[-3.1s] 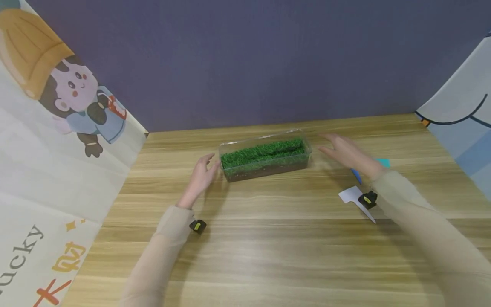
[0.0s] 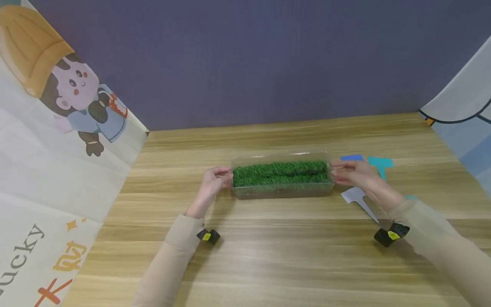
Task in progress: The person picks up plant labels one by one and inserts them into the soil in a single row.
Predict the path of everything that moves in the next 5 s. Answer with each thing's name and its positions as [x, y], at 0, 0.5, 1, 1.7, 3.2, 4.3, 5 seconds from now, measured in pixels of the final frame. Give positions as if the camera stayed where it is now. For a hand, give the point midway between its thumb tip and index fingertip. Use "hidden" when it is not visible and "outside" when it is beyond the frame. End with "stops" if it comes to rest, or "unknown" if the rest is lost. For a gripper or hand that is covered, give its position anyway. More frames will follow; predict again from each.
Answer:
white plant label: [357, 198] [357, 198] [357, 198] [357, 198] [355, 194] [359, 185] [357, 164]
right hand: [337, 168] [341, 172] [341, 174] [346, 175] [355, 193] [361, 180] [364, 157]

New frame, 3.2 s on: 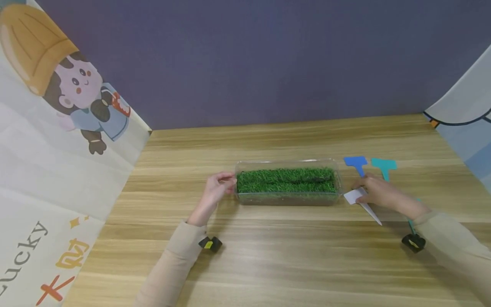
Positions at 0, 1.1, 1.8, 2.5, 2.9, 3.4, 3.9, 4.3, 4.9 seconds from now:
white plant label: [359, 199] [363, 190] [362, 168] [348, 158] [327, 155] [303, 156] [283, 156] [271, 159] [258, 161]
right hand: [358, 197] [365, 184] [369, 161] [354, 152] [333, 149] [307, 149] [287, 151] [275, 153] [263, 157]

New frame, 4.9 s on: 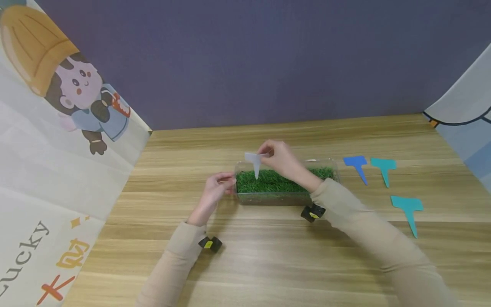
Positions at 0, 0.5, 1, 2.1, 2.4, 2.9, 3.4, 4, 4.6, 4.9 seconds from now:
white plant label: [256, 161] [249, 165] [247, 168] [245, 173] stops
right hand: [261, 157] [254, 162] [251, 166] [249, 173] [249, 174] [247, 175] [247, 175] [251, 173] [276, 161] [294, 154]

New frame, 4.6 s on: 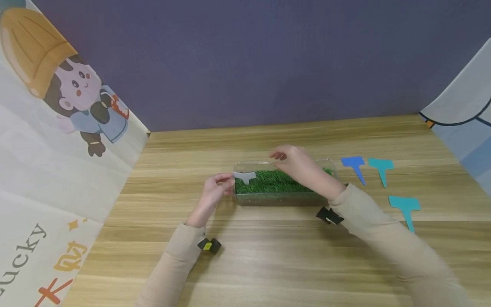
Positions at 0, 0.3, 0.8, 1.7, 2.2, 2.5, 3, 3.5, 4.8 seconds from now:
right hand: [274, 161] [292, 154] [322, 147] [344, 149] [349, 153] [351, 154] [352, 157] [354, 157] [360, 158]

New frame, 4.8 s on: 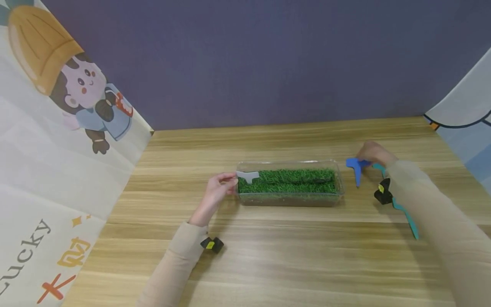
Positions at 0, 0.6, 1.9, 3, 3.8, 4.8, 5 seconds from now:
blue plant label: [357, 166] [357, 163] [350, 147] [321, 148] [290, 160] [272, 171] [270, 172]
right hand: [364, 159] [362, 153] [359, 140] [329, 143] [298, 155] [278, 167] [277, 169]

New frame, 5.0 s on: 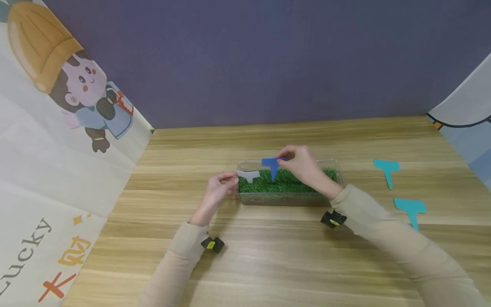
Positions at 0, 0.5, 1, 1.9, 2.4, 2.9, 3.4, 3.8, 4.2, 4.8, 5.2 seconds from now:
blue plant label: [273, 165] [271, 171] [270, 174] [278, 166] stops
right hand: [280, 161] [277, 167] [276, 170] [283, 163] [283, 165] [283, 165] [285, 163] [296, 161] [312, 155] [330, 150] [339, 148]

